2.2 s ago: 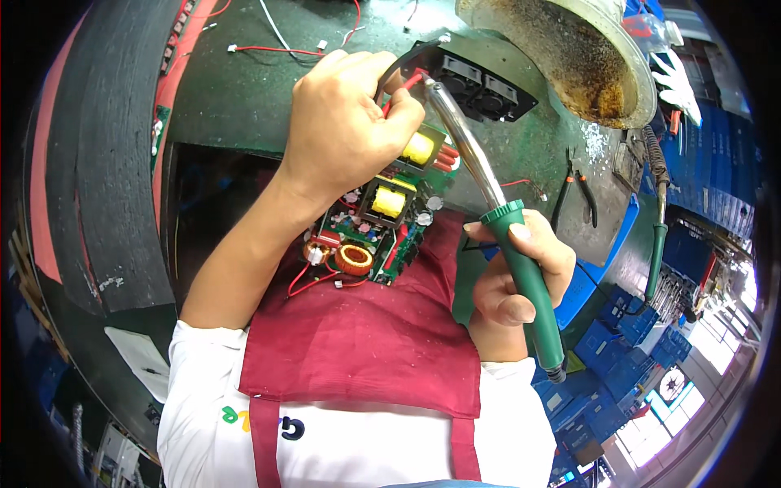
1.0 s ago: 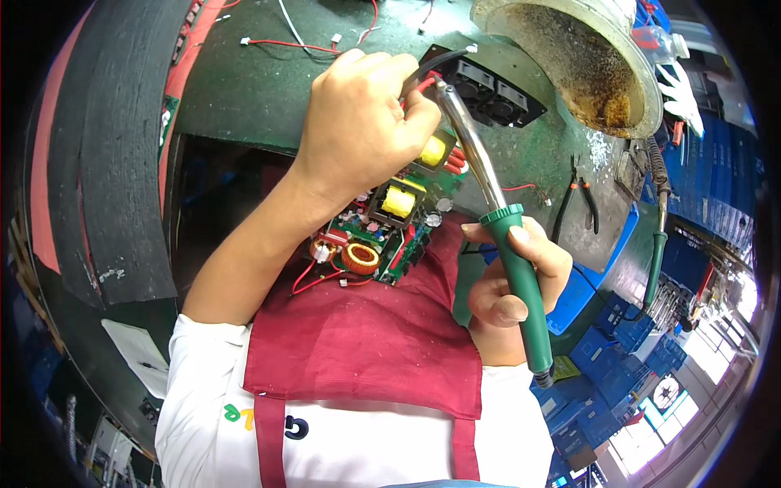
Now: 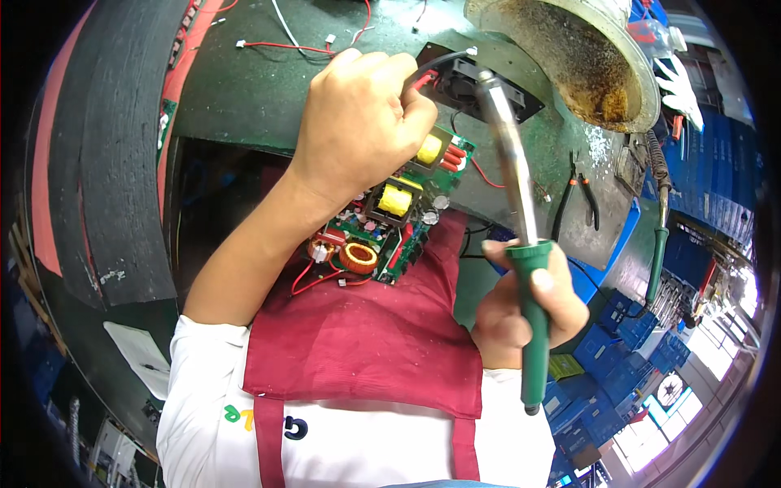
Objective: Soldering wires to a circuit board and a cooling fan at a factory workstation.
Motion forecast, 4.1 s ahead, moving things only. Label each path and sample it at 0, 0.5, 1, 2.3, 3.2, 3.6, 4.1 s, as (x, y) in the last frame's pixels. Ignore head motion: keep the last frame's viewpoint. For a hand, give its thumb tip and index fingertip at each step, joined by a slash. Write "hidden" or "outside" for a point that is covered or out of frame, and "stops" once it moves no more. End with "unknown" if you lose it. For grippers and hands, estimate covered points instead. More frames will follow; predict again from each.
green-handled soldering iron: (530, 253) (563, 97) (562, 89) (567, 90) (549, 72) (543, 66) (542, 67)
black dual cooling fan panel: (476, 87) (479, 85) (473, 82) (479, 84) (459, 70) (449, 58) (443, 59)
left hand: (415, 95)/(394, 99) (405, 86)/(390, 89) (400, 88)/(384, 90) (369, 50)/(374, 44) (396, 78)/(398, 63) (391, 64)/(404, 53) (455, 106)/(442, 99)
right hand: (506, 352)/(541, 262) (529, 124)/(540, 108) (527, 103)/(542, 94) (530, 103)/(547, 96) (515, 94)/(531, 83) (504, 88)/(520, 74) (494, 90)/(514, 76)

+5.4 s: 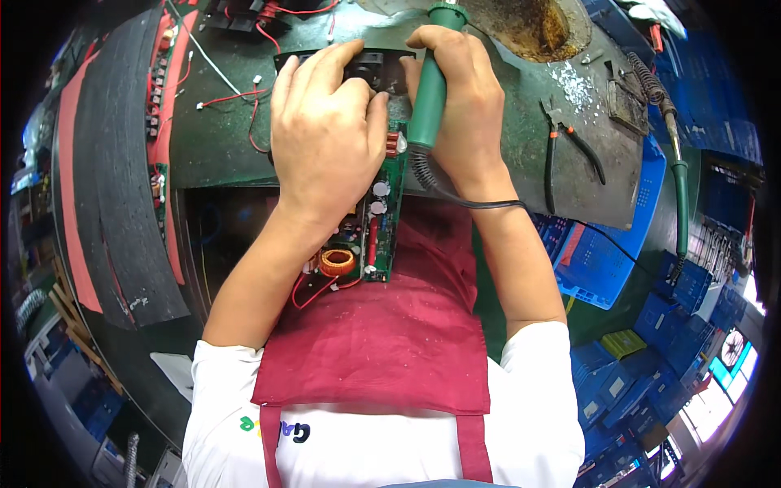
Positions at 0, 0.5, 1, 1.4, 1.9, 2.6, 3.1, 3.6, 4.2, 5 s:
green-handled soldering iron: (447, 21) (557, 203) (507, 189) (499, 187) (501, 188) (494, 190) (523, 152) (458, 37) (459, 37) (447, 31)
right hand: (409, 66)/(416, 39) (583, 279)/(569, 196) (555, 232)/(522, 177) (530, 234)/(514, 173) (535, 231)/(515, 172) (506, 239)/(505, 189) (538, 207)/(535, 146) (427, 80)/(428, 63) (424, 78)/(430, 63) (416, 77)/(418, 58)

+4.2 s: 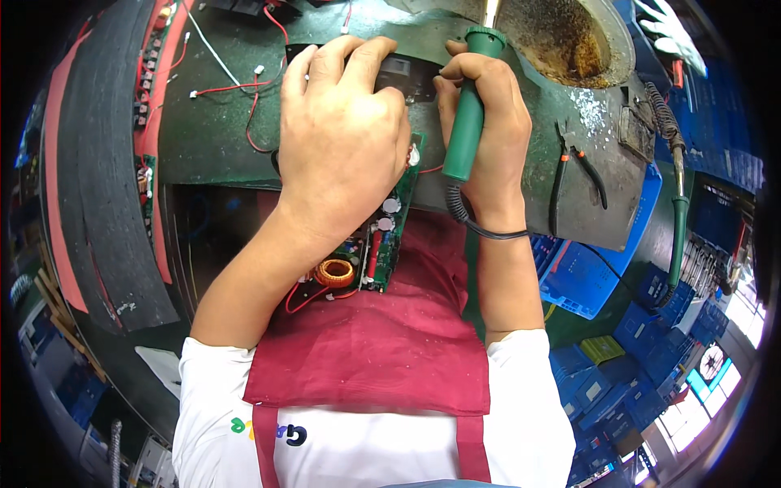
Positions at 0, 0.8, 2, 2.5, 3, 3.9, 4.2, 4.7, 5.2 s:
green-handled soldering iron: (486, 44) (474, 36) (571, 219) (513, 216) (518, 205) (522, 208) (543, 224) (520, 98) (490, 40)
right hand: (442, 81)/(452, 68) (433, 80)/(441, 61) (564, 290)/(585, 211) (532, 275)/(523, 207) (545, 245)/(528, 194) (551, 244)/(532, 197) (572, 277)/(555, 214) (482, 131)/(491, 112) (452, 78)/(455, 68)

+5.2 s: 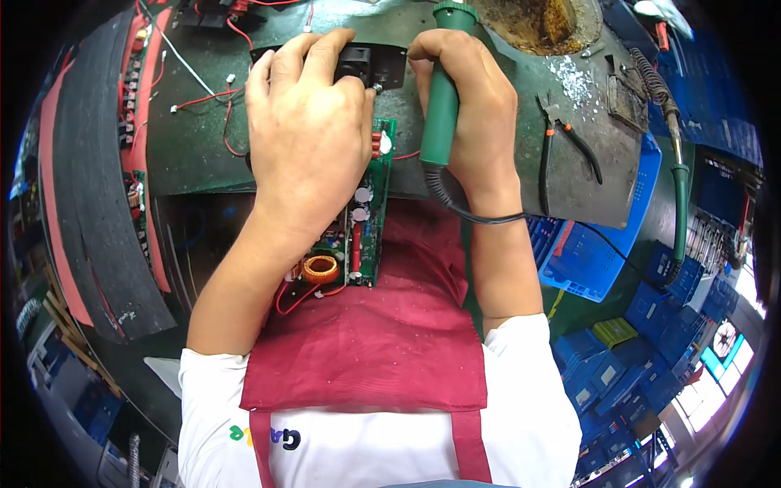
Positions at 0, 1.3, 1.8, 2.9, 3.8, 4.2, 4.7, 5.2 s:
green-handled soldering iron: (454, 21) (440, 22) (440, 22) (437, 23) (438, 27) (467, 39) (525, 54) (563, 66)
green circuit board with yellow transformers and wires: (348, 213) (348, 213) (348, 213) (348, 213) (348, 213) (348, 213) (313, 319) (141, 413)
black dual cooling fan panel: (347, 63) (343, 63) (343, 62) (343, 63) (337, 70) (328, 78) (298, 181) (169, 375)
right hand: (421, 66)/(420, 54) (411, 68)/(410, 55) (413, 70)/(410, 56) (411, 71)/(409, 56) (414, 77)/(408, 61) (431, 83)/(431, 62) (500, 77)/(508, 62) (533, 73)/(542, 61)

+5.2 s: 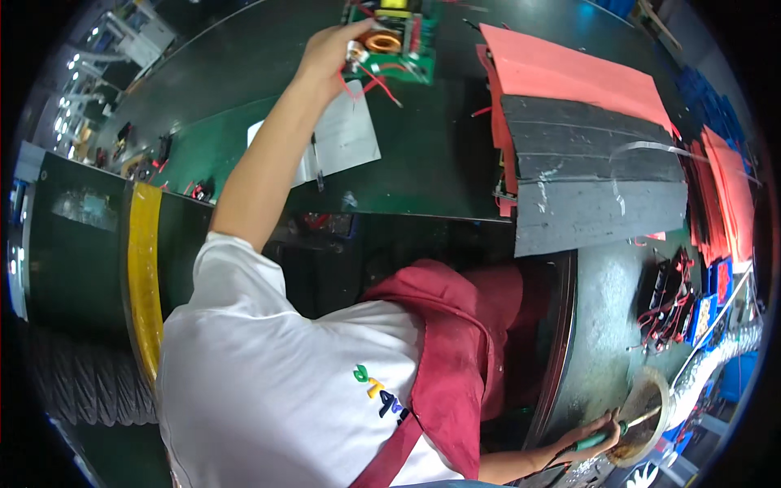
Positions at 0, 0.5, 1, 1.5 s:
green circuit board with yellow transformers and wires: (393, 27) (323, 58) (326, 43) (326, 43)
black dual cooling fan panel: (463, 130) (308, 34) (340, 20) (340, 20)
left hand: (368, 24)/(372, 30) (317, 45)/(291, 47) (536, 70)/(518, 81) (363, 31)/(337, 28)

